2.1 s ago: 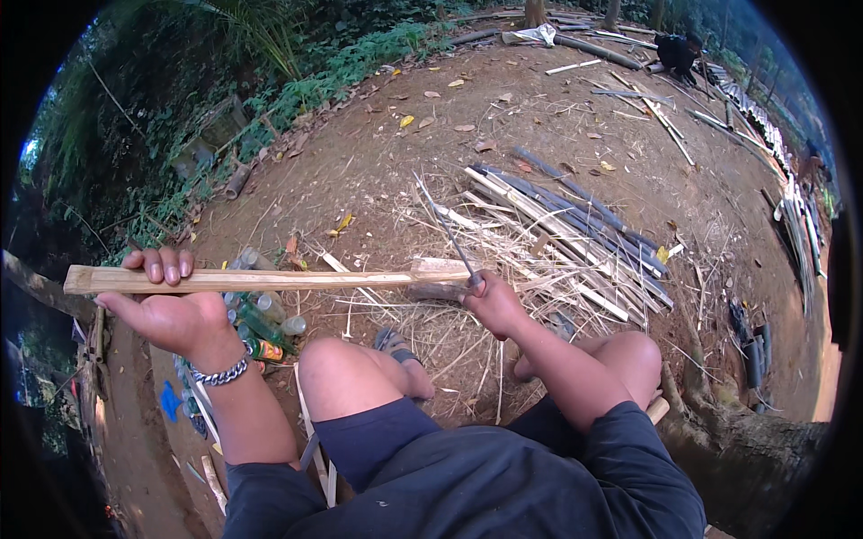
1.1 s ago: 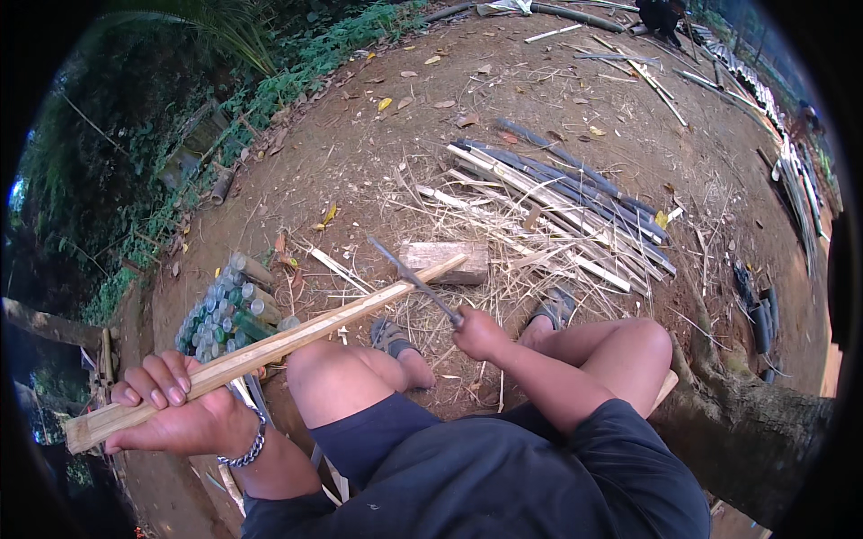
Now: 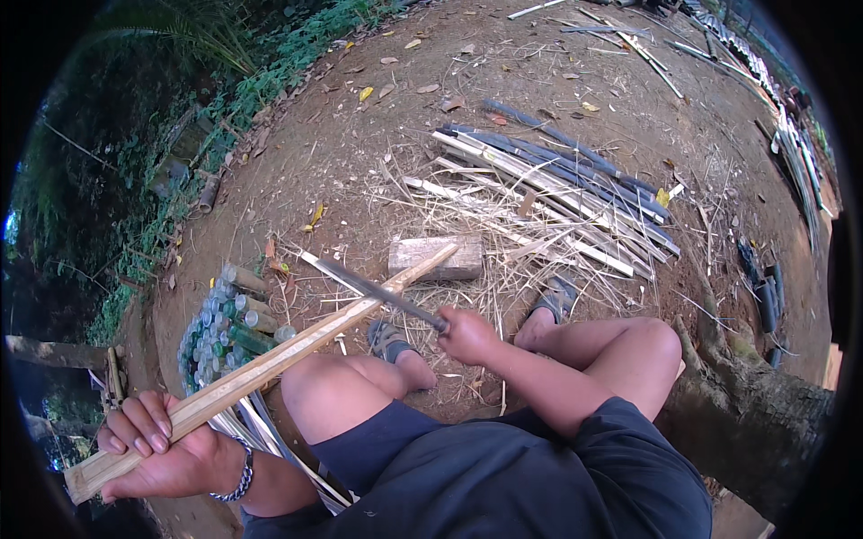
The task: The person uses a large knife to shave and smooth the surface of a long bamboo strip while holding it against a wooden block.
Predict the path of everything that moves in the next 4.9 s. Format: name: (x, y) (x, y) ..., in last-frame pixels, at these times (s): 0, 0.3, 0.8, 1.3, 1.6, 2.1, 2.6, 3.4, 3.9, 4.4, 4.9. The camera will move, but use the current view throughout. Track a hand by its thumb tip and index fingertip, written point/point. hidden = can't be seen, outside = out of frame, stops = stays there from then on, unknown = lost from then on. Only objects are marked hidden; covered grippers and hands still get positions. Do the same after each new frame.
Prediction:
large knife with reddish handle: (394, 300) (364, 311) (400, 274) (472, 272) (477, 278) (401, 262) (362, 297) (408, 273) (396, 277) (480, 272) (459, 275)
bamboo strip with dark outer skin: (280, 358) (282, 341) (297, 302) (299, 295) (300, 294) (266, 309) (268, 353) (282, 334) (297, 310) (297, 312) (268, 333)
left hand: (111, 502)/(123, 447) (89, 471)/(107, 423) (47, 407)/(81, 362) (28, 358)/(66, 332) (34, 376)/(66, 332) (66, 420)/(74, 344) (108, 489)/(112, 424) (94, 474)/(107, 415) (70, 435)/(90, 384) (69, 434)/(85, 382) (100, 460)/(96, 400)
right hand: (443, 339)/(442, 328) (431, 340)/(428, 328) (444, 310)/(447, 303) (478, 306)/(480, 301) (488, 311)/(492, 307) (433, 307)/(437, 300) (415, 350)/(416, 339) (447, 314)/(450, 307) (447, 304)/(449, 296) (491, 305)/(493, 304) (470, 308)/(476, 307)

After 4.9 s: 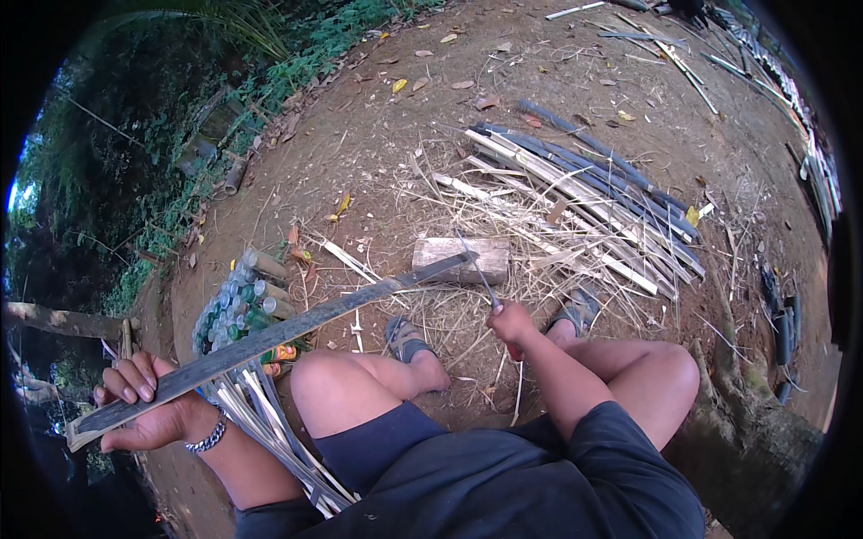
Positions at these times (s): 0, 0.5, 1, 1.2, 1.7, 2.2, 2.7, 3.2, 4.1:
large knife with reddish handle: (483, 279) (457, 290) (358, 317) (344, 323) (266, 394) (349, 340) (223, 434) (345, 359) (416, 303)
bamboo strip with dark outer skin: (283, 331) (279, 354) (288, 354) (288, 361) (247, 410) (248, 430) (237, 444) (266, 425) (288, 373)
left hand: (104, 447)/(104, 389) (125, 466)/(122, 414) (124, 468)/(110, 403) (126, 471)/(113, 409) (149, 506)/(138, 450) (152, 509)/(157, 477) (158, 520)/(143, 476) (158, 522)/(152, 480) (120, 482)/(124, 436)
right hand: (491, 314)/(497, 314) (474, 331)/(484, 320) (406, 370)/(416, 346) (397, 380)/(404, 355) (354, 438)/(355, 415) (402, 402)/(410, 377) (326, 483)/(318, 454) (417, 421)/(420, 405) (465, 347)/(468, 336)

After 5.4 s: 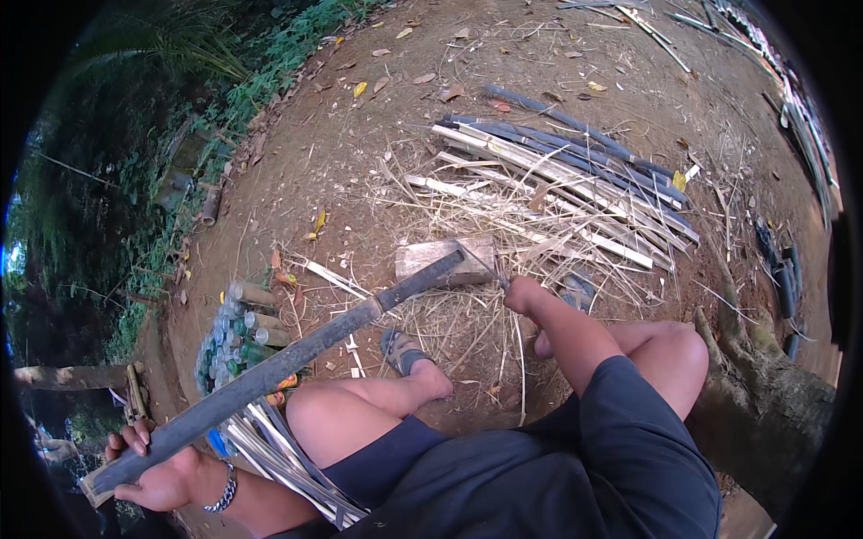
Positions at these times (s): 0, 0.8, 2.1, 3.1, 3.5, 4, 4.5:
large knife with reddish handle: (485, 267) (303, 391) (395, 298) (460, 270) (389, 290) (365, 295) (396, 291)
bamboo strip with dark outer skin: (294, 357) (263, 463) (277, 391) (269, 348) (268, 373) (264, 397) (268, 406)
left hand: (116, 492)/(112, 447) outside/(180, 537) (133, 528)/(138, 496) (109, 450)/(109, 399) (129, 481)/(138, 444) (144, 518)/(149, 479) (145, 530)/(148, 486)
right hand: (505, 299)/(513, 296) (392, 434)/(392, 419) (457, 338)/(457, 325) (472, 306)/(477, 309) (417, 324)/(420, 342) (403, 324)/(406, 343) (418, 332)/(419, 351)

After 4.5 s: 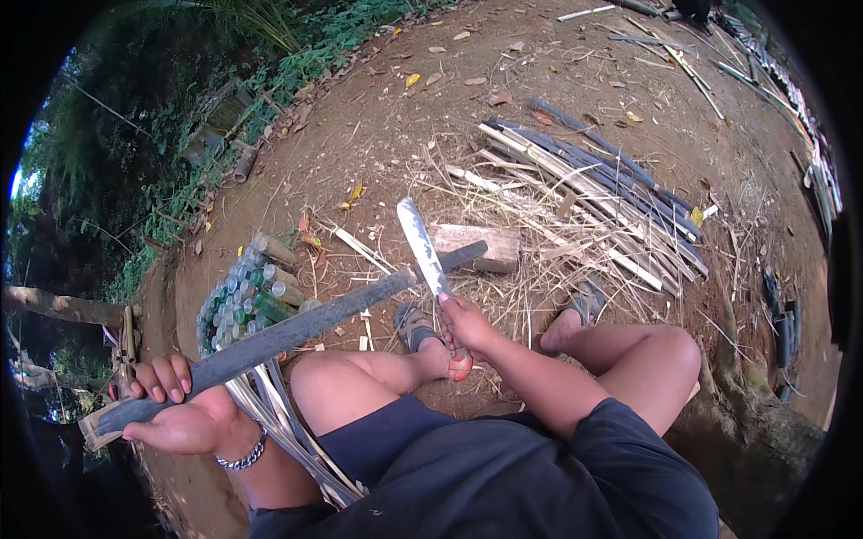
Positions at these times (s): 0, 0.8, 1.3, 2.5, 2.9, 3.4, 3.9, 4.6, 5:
large knife with reddish handle: (427, 260) (435, 271) (515, 266) (594, 227) (680, 242) (657, 343) (626, 250) (617, 251) (687, 269)
left hand: (119, 438)/(139, 389) (120, 425)/(137, 378) (197, 377)/(214, 357) (308, 403)/(316, 407) (333, 234)/(340, 213) (470, 287)/(473, 264) (447, 279)/(446, 267) (446, 290)/(441, 283) (443, 288)/(440, 279)
right hand: (441, 301)/(438, 321) (428, 307)/(426, 326) (512, 289)/(504, 306) (585, 247)/(584, 256) (677, 288)/(685, 283) (636, 366)/(642, 375) (638, 281)/(643, 280) (632, 281)/(635, 275) (664, 292)/(672, 293)

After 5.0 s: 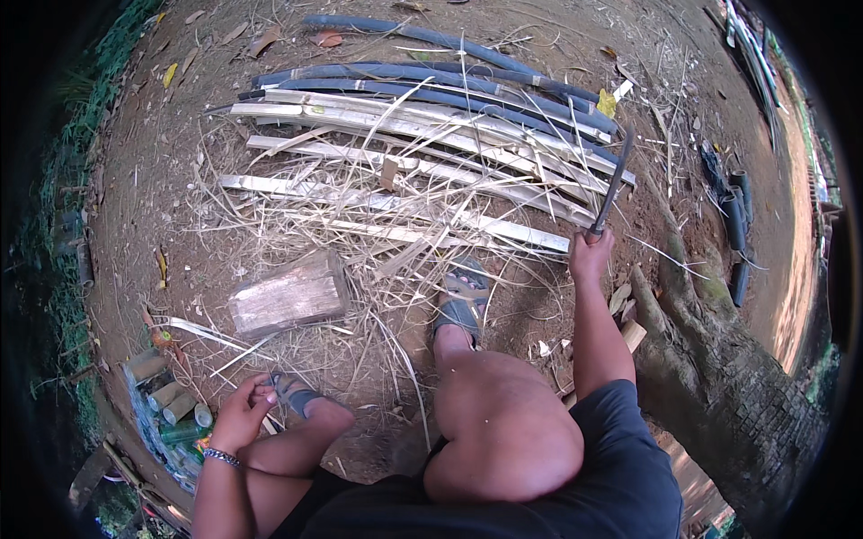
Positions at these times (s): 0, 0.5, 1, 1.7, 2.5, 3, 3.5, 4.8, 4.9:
large knife with reddish handle: (610, 195) (588, 206) (588, 204) hidden hidden (814, 394) hidden outside (389, 452)
wide pale bamboo strip: (402, 206) (401, 209) (384, 200) outside (114, 72) (73, 275) (96, 392) (93, 367) (97, 362)
left hand: (272, 399)/(266, 379) (271, 403)/(265, 385) (276, 404)/(271, 384) (245, 474)/(216, 416) unknown
right hand: (580, 233)/(591, 231) (559, 244)/(571, 243) (562, 229)/(573, 232) unknown

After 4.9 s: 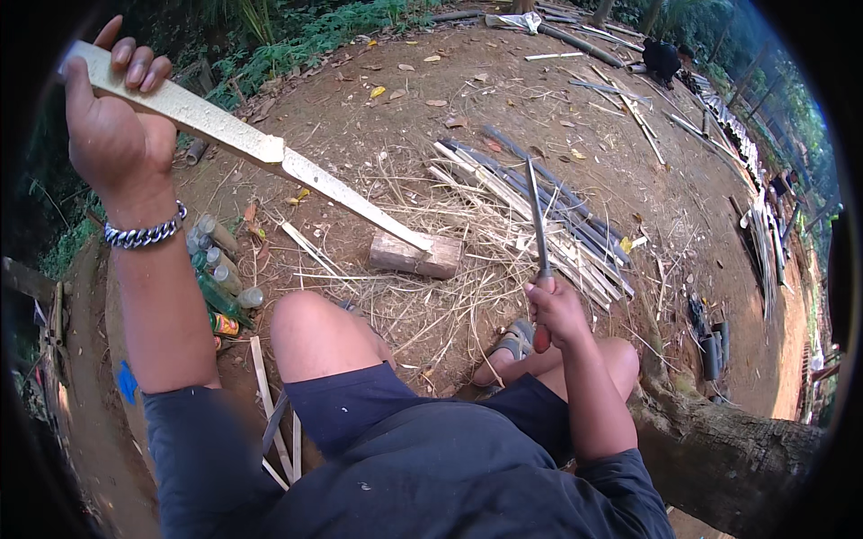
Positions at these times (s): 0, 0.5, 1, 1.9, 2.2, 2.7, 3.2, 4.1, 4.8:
large knife with reddish handle: (539, 236) (431, 269) (306, 258) (366, 264) (400, 262) (330, 272) (395, 263) (397, 250) (444, 273)
wide pale bamboo strip: (280, 158) (271, 204) (316, 267) (341, 278) (338, 264) (309, 267) (300, 246) (285, 232) (285, 226)
right hand: (526, 287)/(532, 286) (426, 324)/(440, 318) (366, 344)/(372, 323) (403, 343)/(406, 327) (423, 322)/(427, 312) (394, 344)/(391, 326) (420, 313)/(423, 307) (415, 292)/(417, 288) (458, 304)/(462, 306)

